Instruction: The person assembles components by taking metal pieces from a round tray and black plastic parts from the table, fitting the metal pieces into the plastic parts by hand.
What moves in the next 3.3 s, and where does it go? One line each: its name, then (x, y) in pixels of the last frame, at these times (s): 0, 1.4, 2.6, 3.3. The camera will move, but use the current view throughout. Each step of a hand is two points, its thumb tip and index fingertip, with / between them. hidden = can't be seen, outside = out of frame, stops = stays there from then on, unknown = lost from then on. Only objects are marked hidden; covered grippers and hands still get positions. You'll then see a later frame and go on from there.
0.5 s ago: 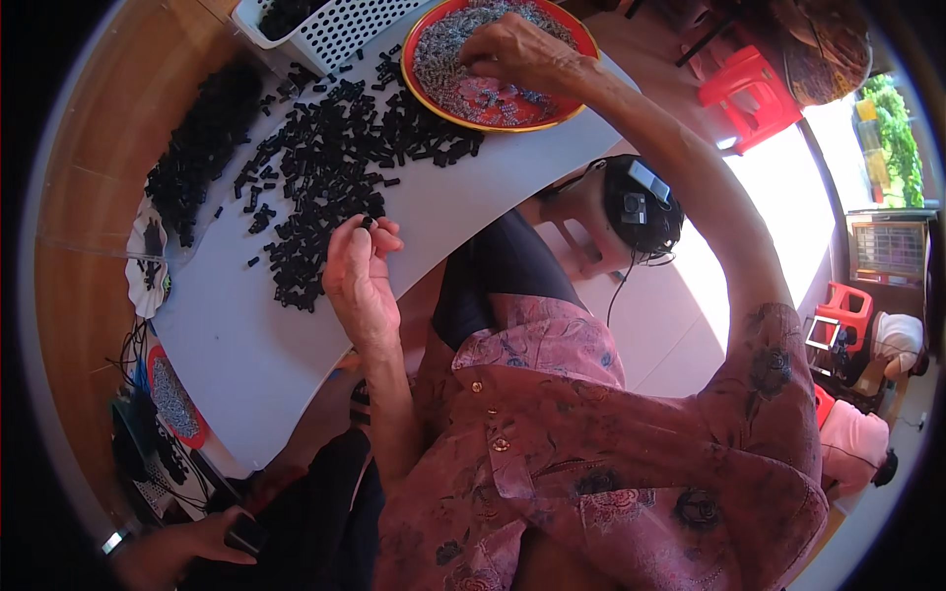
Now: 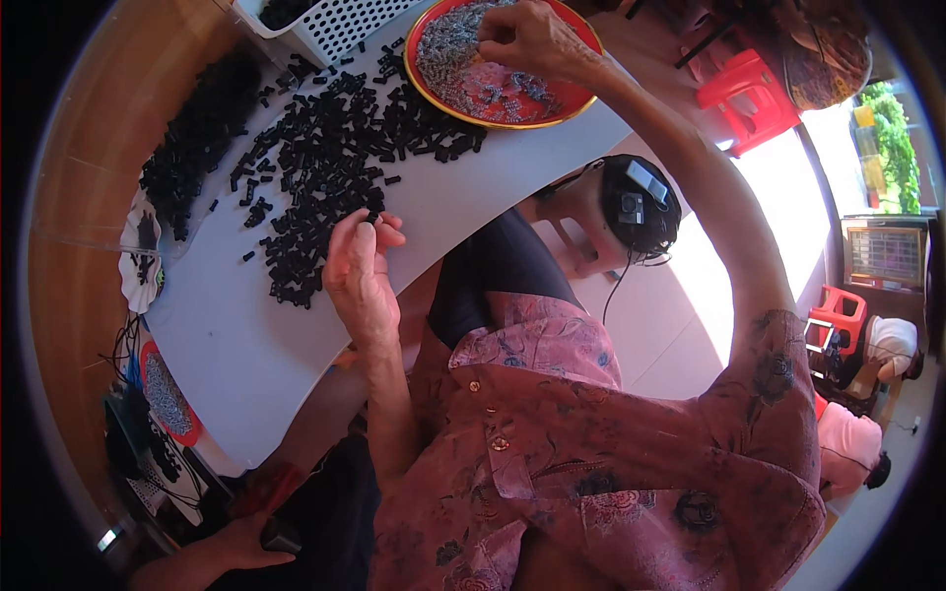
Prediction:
right hand: (475, 46)/(482, 42) (494, 41)/(491, 36) (513, 47)/(504, 40) (510, 52)/(502, 50)

